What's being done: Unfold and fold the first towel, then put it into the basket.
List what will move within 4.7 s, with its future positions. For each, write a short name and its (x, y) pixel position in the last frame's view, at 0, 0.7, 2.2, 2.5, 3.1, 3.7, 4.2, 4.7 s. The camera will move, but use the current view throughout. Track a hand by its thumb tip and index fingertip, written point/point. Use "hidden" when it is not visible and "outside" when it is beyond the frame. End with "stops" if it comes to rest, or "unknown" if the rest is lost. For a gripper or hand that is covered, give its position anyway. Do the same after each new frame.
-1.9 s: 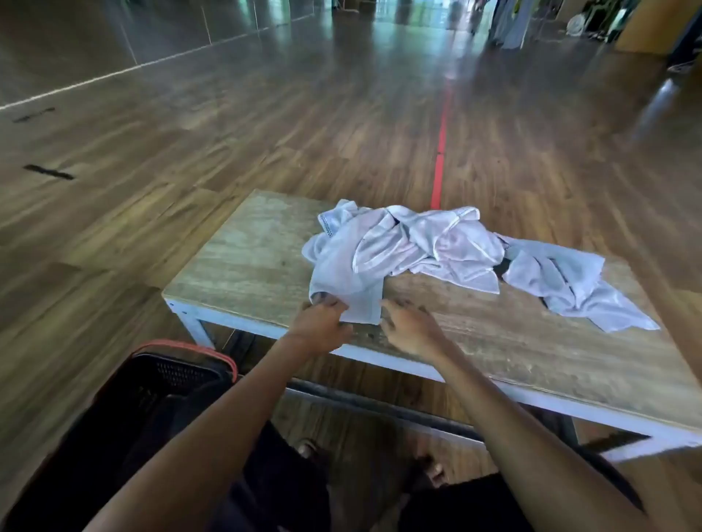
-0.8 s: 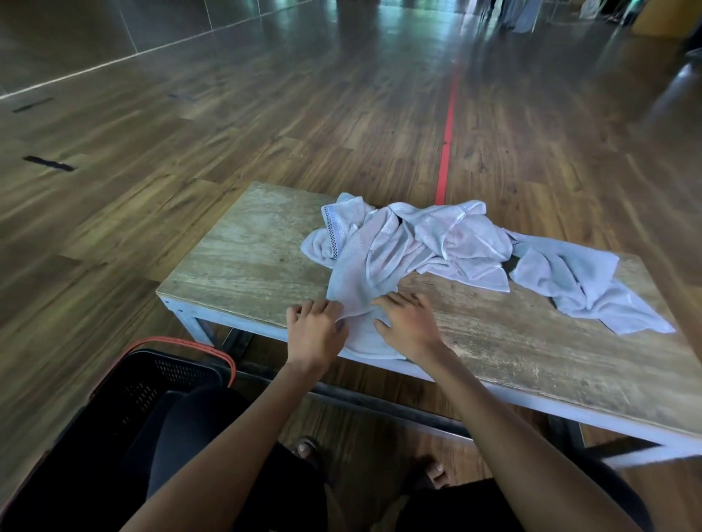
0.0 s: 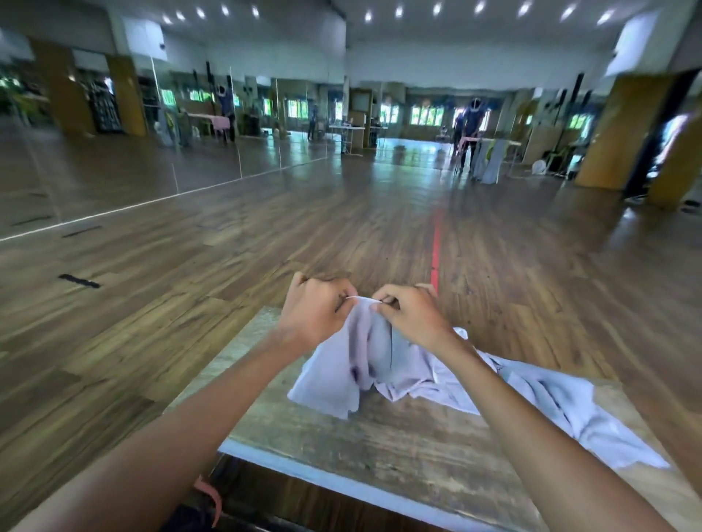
white towel with checkered stripe: (353, 356) (405, 305) (394, 335) (390, 331) (430, 349) (427, 340) (473, 353) (437, 338)
left hand: (354, 294)/(353, 297) (403, 127)/(399, 129) (437, 208)/(425, 214) (417, 197)/(406, 205) (411, 245)/(404, 239) (428, 214)/(414, 224) (464, 236)/(453, 252) (470, 213)/(448, 228)
right hand: (374, 303)/(371, 305) (414, 185)/(422, 189) (459, 247)/(459, 248) (462, 229)/(461, 228) (470, 228)/(469, 230) (487, 242)/(486, 243) (466, 222)/(477, 216) (488, 223)/(493, 226)

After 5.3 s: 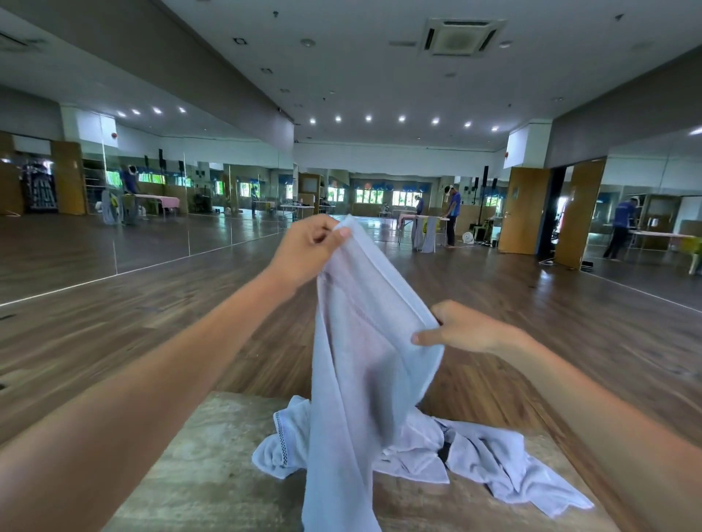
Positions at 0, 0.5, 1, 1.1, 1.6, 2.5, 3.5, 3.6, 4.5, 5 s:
white towel with checkered stripe: (362, 378) (357, 358) (408, 323) (414, 323) (404, 338) (381, 450) (382, 485) (382, 486) (379, 479) (386, 394)
left hand: (346, 230)/(348, 240) (299, 185)/(295, 200) (307, 131)/(303, 143) (307, 139)/(308, 147) (313, 172)/(319, 179) (315, 387)/(319, 392) outside outside (297, 509)/(290, 509) (308, 297)/(309, 298)
right hand: (412, 339)/(434, 337) (467, 251)/(458, 256) (510, 153)/(504, 156) (517, 156)/(510, 159) (513, 188)/(508, 190) (462, 390)/(449, 391) outside outside outside (486, 323)/(475, 322)

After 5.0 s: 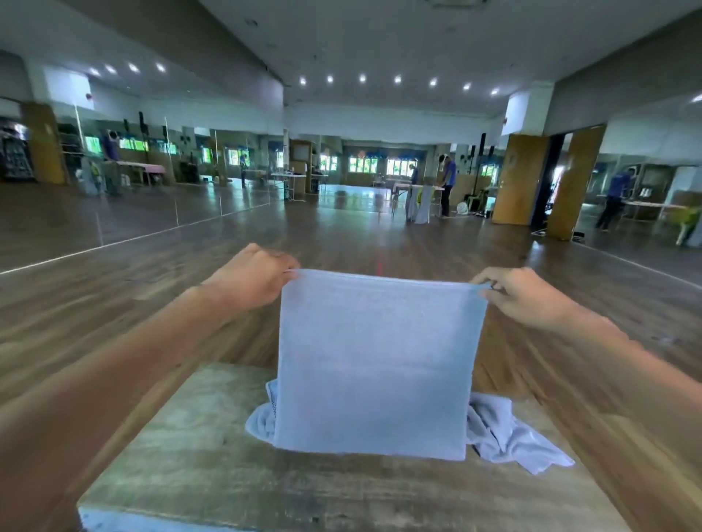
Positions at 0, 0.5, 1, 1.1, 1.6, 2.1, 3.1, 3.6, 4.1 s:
white towel with checkered stripe: (378, 364) (392, 325) (382, 446) (382, 468) (379, 489) (381, 480) (379, 500) (387, 498) (389, 435)
left hand: (296, 265)/(298, 267) (298, 245)/(298, 248) (293, 353)/(295, 355) (297, 371)/(297, 374) (311, 434)/(310, 434) (309, 490)/(310, 485) (300, 526)/(300, 530) (296, 483)/(297, 480) (284, 413)/(293, 415)
right hand: (482, 291)/(471, 291) (500, 249)/(489, 252) (480, 360)/(471, 362) (470, 380)/(464, 382) (463, 456)/(458, 451) (459, 506)/(455, 504) outside (483, 493)/(476, 482) (493, 423)/(484, 421)

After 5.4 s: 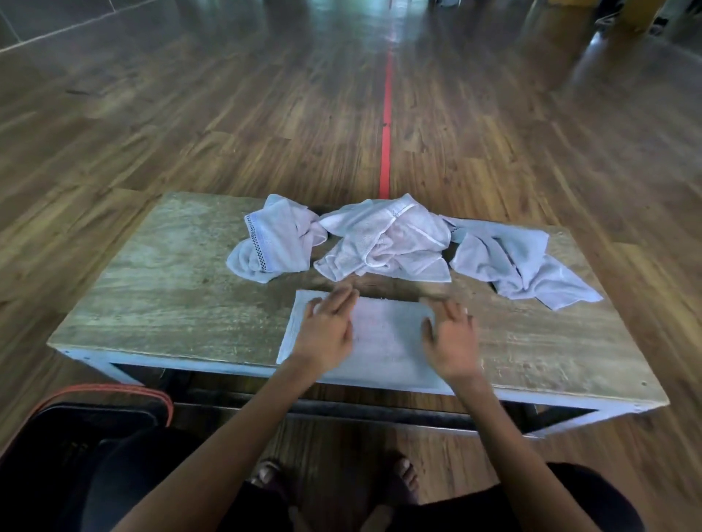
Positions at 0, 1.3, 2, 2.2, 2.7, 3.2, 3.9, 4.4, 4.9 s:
white towel with checkered stripe: (378, 341) (376, 339) (379, 338) (364, 337) (335, 334) (330, 336) (396, 360) (413, 351) (413, 352)
left hand: (348, 317)/(354, 293) (471, 388)/(453, 369) (460, 371)/(456, 363) (423, 350)/(410, 349) (288, 353)/(289, 356) (283, 348)/(273, 354) (355, 321)/(352, 324) (371, 307)/(370, 307) (372, 307)/(371, 306)
right hand: (428, 316)/(428, 302) (463, 309)/(456, 292) (466, 306)/(476, 310) (432, 280)/(425, 275) (319, 290)/(314, 281) (306, 291)/(296, 280) (424, 323)/(420, 323) (443, 317)/(447, 313) (440, 315)/(443, 315)

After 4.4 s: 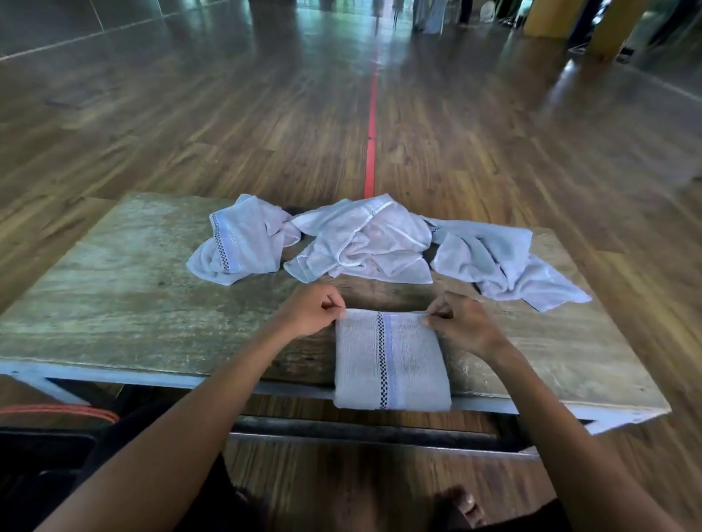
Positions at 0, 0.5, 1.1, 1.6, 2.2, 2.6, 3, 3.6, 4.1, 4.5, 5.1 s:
white towel with checkered stripe: (391, 359) (391, 360) (394, 355) (377, 343) (375, 333) (377, 333) (379, 337) (374, 339) stops
left hand: (344, 310)/(343, 310) (345, 310)/(344, 309) (344, 309)/(342, 310) (339, 289)/(338, 286) (328, 355)/(330, 359) (369, 379)/(363, 364) (374, 389)/(370, 369) (351, 379)/(317, 352) (403, 332)/(394, 297) (401, 333)/(393, 298) (386, 318)/(373, 284)
right hand: (423, 320)/(428, 316) (419, 318)/(423, 319) (417, 308)/(416, 308) (412, 281)/(413, 283) (359, 331)/(371, 288) (355, 337)/(367, 292) (351, 334)/(365, 291) (394, 304)/(405, 279) (407, 376)/(418, 370) (394, 374)/(405, 368) (420, 345)/(438, 363)

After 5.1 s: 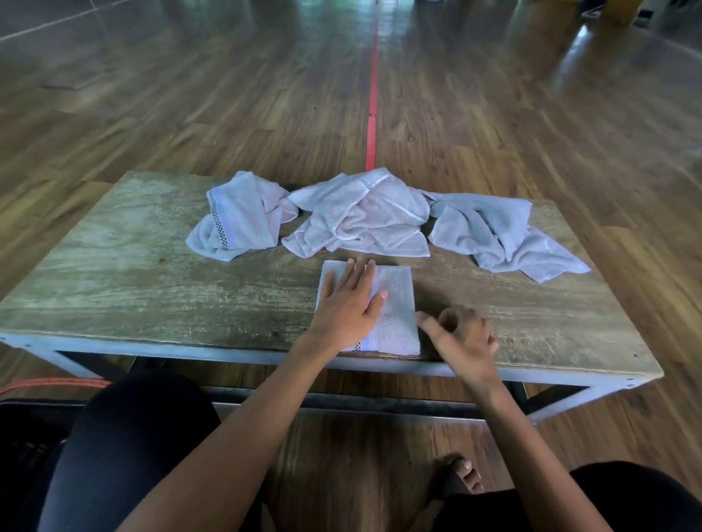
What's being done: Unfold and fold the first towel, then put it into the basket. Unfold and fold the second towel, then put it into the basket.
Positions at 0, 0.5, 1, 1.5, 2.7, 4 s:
white towel with checkered stripe: (369, 307) (367, 307) (366, 314) (257, 348) outside (53, 497)
left hand: (382, 289)/(370, 257) (342, 287)/(323, 264) (336, 291)/(323, 271) (197, 330)/(179, 300) outside (47, 510)/(33, 524)
right hand: (415, 314)/(433, 331) (397, 289)/(414, 304) (403, 286)/(412, 288) (301, 304)/(295, 285) (9, 439)/outside (50, 486)/(38, 460)

